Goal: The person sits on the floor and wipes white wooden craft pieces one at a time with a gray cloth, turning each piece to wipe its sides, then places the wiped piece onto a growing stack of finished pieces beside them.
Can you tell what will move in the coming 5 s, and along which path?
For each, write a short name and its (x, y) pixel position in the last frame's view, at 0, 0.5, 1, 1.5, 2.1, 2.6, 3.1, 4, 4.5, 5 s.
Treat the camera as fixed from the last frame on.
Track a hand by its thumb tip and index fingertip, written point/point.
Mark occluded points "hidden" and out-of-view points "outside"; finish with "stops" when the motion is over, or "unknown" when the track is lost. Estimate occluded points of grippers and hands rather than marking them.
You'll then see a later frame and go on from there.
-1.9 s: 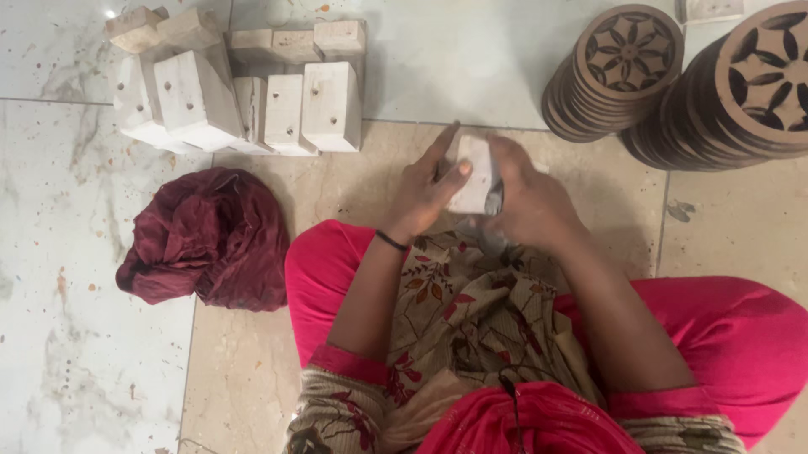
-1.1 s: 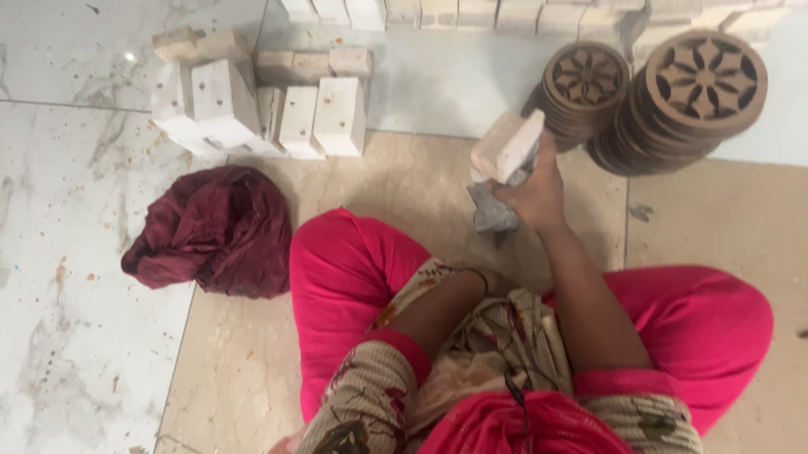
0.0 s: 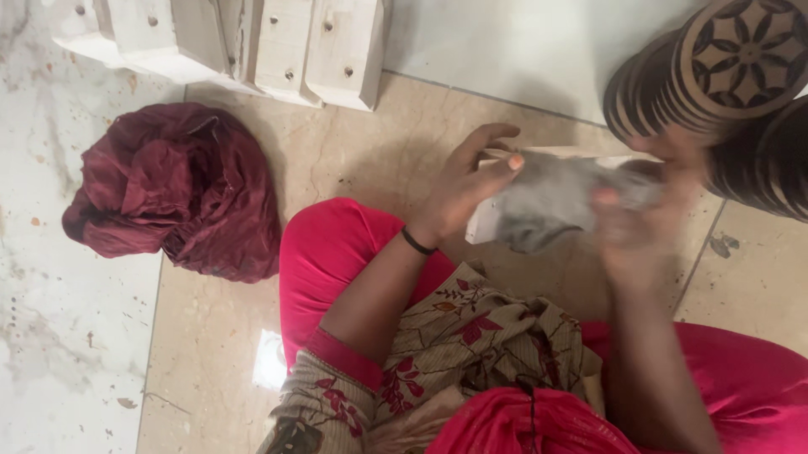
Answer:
white wooden craft piece: (562, 177) (532, 168) (530, 175) (530, 179) (539, 161) (529, 181) (530, 206) (517, 193) (534, 208) (532, 208)
gray wiping cloth: (562, 199) (594, 170) (569, 157) (522, 169) (519, 178) (606, 185) (651, 256) (588, 196) (571, 202) (571, 201)
left hand: (516, 163)/(515, 133) (472, 119)/(481, 114) (481, 126)/(482, 112) (471, 125)/(467, 111) (500, 167)/(486, 101) (488, 117)/(487, 117) (502, 174)/(495, 144) (449, 146)/(457, 134) (483, 180)/(476, 151) (491, 183)/(481, 158)
right hand: (597, 187)/(643, 139) (596, 184)/(594, 175) (561, 174)/(552, 151) (522, 191)/(523, 178) (513, 195)/(515, 170) (630, 136)/(650, 116) (708, 229)/(717, 187) (577, 204)/(584, 195) (561, 221)/(561, 201) (560, 215)/(563, 196)

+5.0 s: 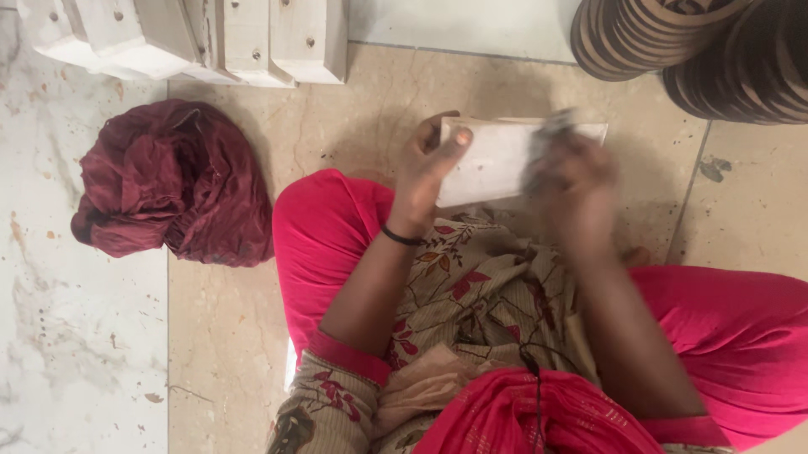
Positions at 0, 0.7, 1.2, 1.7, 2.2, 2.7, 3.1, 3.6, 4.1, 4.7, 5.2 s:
white wooden craft piece: (511, 159) (515, 151) (533, 153) (531, 154) (520, 142) (510, 130) (516, 136) (517, 151) (527, 151) stops
gray wiping cloth: (549, 146) (520, 141) (503, 156) (480, 166) (496, 137) (529, 128) (613, 127) (594, 127) (580, 132) (550, 143) (518, 155)
left hand: (464, 138)/(457, 119) (443, 119)/(455, 118) (470, 140)/(470, 117) (462, 134)/(462, 116) (439, 111)/(453, 105) (417, 100)/(460, 114) (441, 102)/(466, 106) (461, 134)/(470, 105) (461, 118)/(471, 114) (468, 117)/(478, 119) (476, 121)/(484, 118)
right hand: (540, 163)/(540, 142) (518, 180)/(524, 172) (498, 196)/(502, 183) (487, 208)/(484, 181) (503, 173)/(501, 151) (524, 170)/(521, 161) (601, 138)/(613, 115) (579, 131)/(584, 103) (578, 141)/(577, 118) (540, 167)/(543, 145) (511, 183)/(513, 163)

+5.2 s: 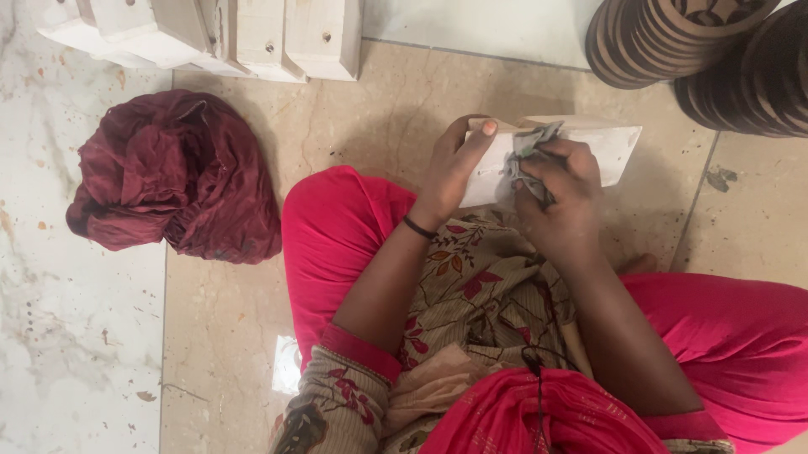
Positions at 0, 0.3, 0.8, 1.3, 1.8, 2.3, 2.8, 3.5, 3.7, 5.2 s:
white wooden craft piece: (543, 154) (535, 160) (545, 161) (538, 158) (538, 157) (544, 168) (543, 142) (534, 143) (540, 156) (525, 135)
gray wiping cloth: (530, 159) (585, 151) (545, 152) (607, 141) (609, 145) (623, 160) (593, 145) (568, 132) (589, 136) (607, 139)
left hand: (490, 123)/(496, 121) (493, 132)/(496, 114) (496, 131)/(499, 118) (491, 124)/(495, 118) (504, 147)/(499, 115) (505, 206)/(523, 138) (495, 161)/(479, 107) (503, 196)/(479, 92) (508, 226)/(484, 91) (471, 118)/(448, 113)
right hand: (522, 186)/(525, 166) (575, 163)/(583, 145) (526, 184)/(528, 163) (593, 155)/(598, 141) (595, 154)/(604, 138) (624, 167)/(631, 147) (584, 156)/(588, 137) (567, 176)/(572, 146) (588, 157)/(587, 135) (606, 165)/(616, 135)

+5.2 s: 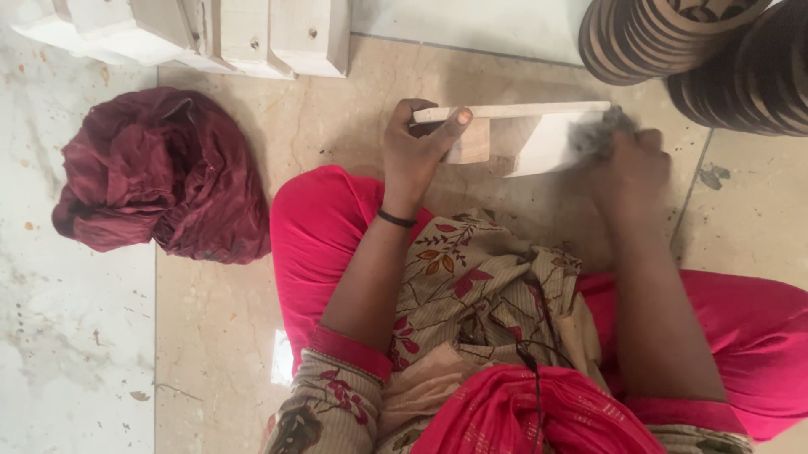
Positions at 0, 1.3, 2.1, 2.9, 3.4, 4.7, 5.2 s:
white wooden craft piece: (518, 132) (546, 124) (515, 123) (512, 111) (509, 116) (501, 128) (516, 132)
gray wiping cloth: (601, 135) (520, 137) (539, 175) (585, 150) (548, 169) (531, 145) (587, 118)
left hand: (463, 115)/(439, 110) (482, 128)/(457, 157) (449, 107)/(424, 146) (440, 101)/(430, 103) (429, 102)/(420, 94) (452, 123)/(451, 110) (465, 130)/(460, 111)
right hand: (600, 161)/(610, 131) (526, 184)/(515, 148) (552, 207)/(535, 191) (578, 176)/(575, 153) (568, 191)/(554, 170) (579, 164)/(566, 143) (567, 134)/(570, 108)

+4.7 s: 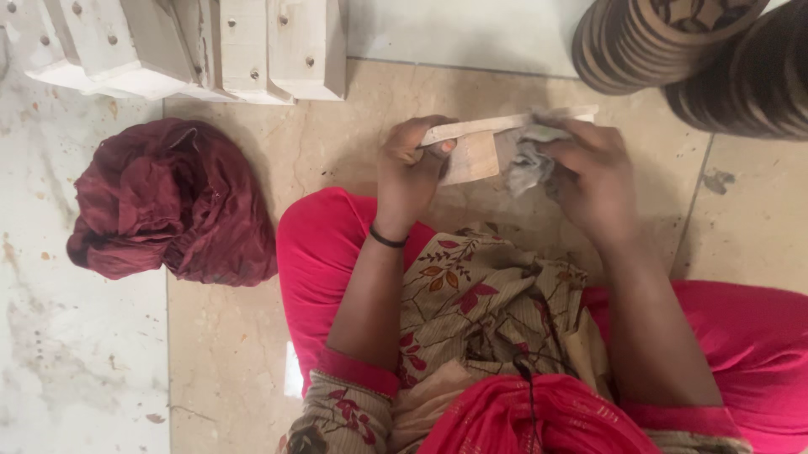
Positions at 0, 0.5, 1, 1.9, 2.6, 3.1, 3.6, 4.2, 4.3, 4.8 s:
white wooden craft piece: (499, 143) (514, 147) (501, 147) (518, 144) (511, 142) (508, 142) (513, 150) (535, 148) stops
gray wiping cloth: (530, 156) (585, 127) (552, 140) (595, 124) (563, 134) (530, 152) (555, 139) (615, 104) (591, 126) (618, 140)
left hand: (450, 140)/(448, 127) (463, 147)/(457, 128) (470, 144)/(454, 127) (472, 145)/(458, 126) (459, 139)/(447, 126) (464, 146)/(451, 131) (480, 158)/(473, 139) stops
right hand: (579, 173)/(565, 154) (566, 144)/(567, 118) (540, 137)/(548, 118) (587, 143)/(591, 106) (552, 145)/(558, 124) (523, 163)/(518, 146) (546, 157)/(542, 132) (609, 142)/(594, 118) (603, 152)/(583, 132) (620, 160)/(615, 135)

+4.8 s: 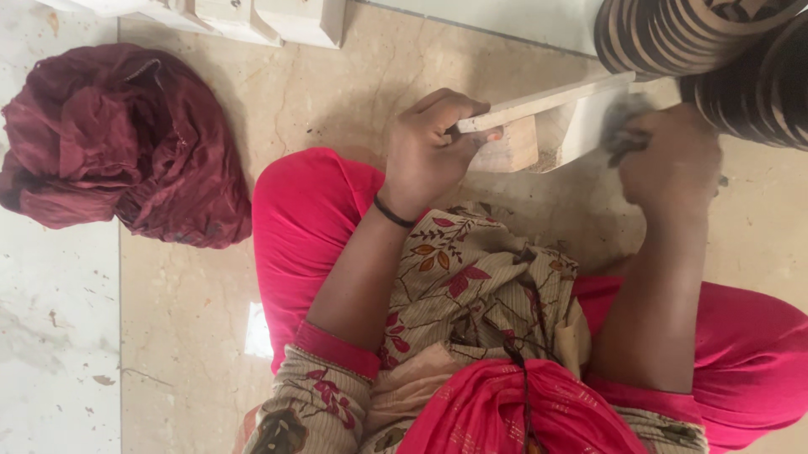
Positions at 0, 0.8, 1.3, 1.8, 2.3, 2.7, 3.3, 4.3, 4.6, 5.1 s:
white wooden craft piece: (545, 124) (548, 119) (543, 118) (552, 112) (514, 117) (508, 106) (508, 105) (534, 79) (551, 83) (517, 113)
gray wiping cloth: (626, 129) (562, 138) (602, 130) (629, 122) (601, 143) (566, 145) (579, 157) (596, 132) (583, 110) (567, 120)
left hand: (493, 131)/(488, 111) (491, 124)/(493, 99) (499, 112)/(495, 100) (500, 107)/(490, 92) (448, 75)/(423, 112) (431, 71)/(416, 98) (433, 71)/(414, 98) (455, 102)/(451, 53) (502, 183)/(491, 73) (469, 112)/(459, 94)
right hand: (623, 150)/(624, 123) (562, 190)/(544, 172) (613, 161)/(601, 145) (621, 154)/(617, 124) (601, 171)/(583, 156) (570, 179)/(565, 148) (576, 166)/(577, 146) (602, 147)/(605, 108) (565, 138)/(578, 80) (535, 156)/(570, 104)

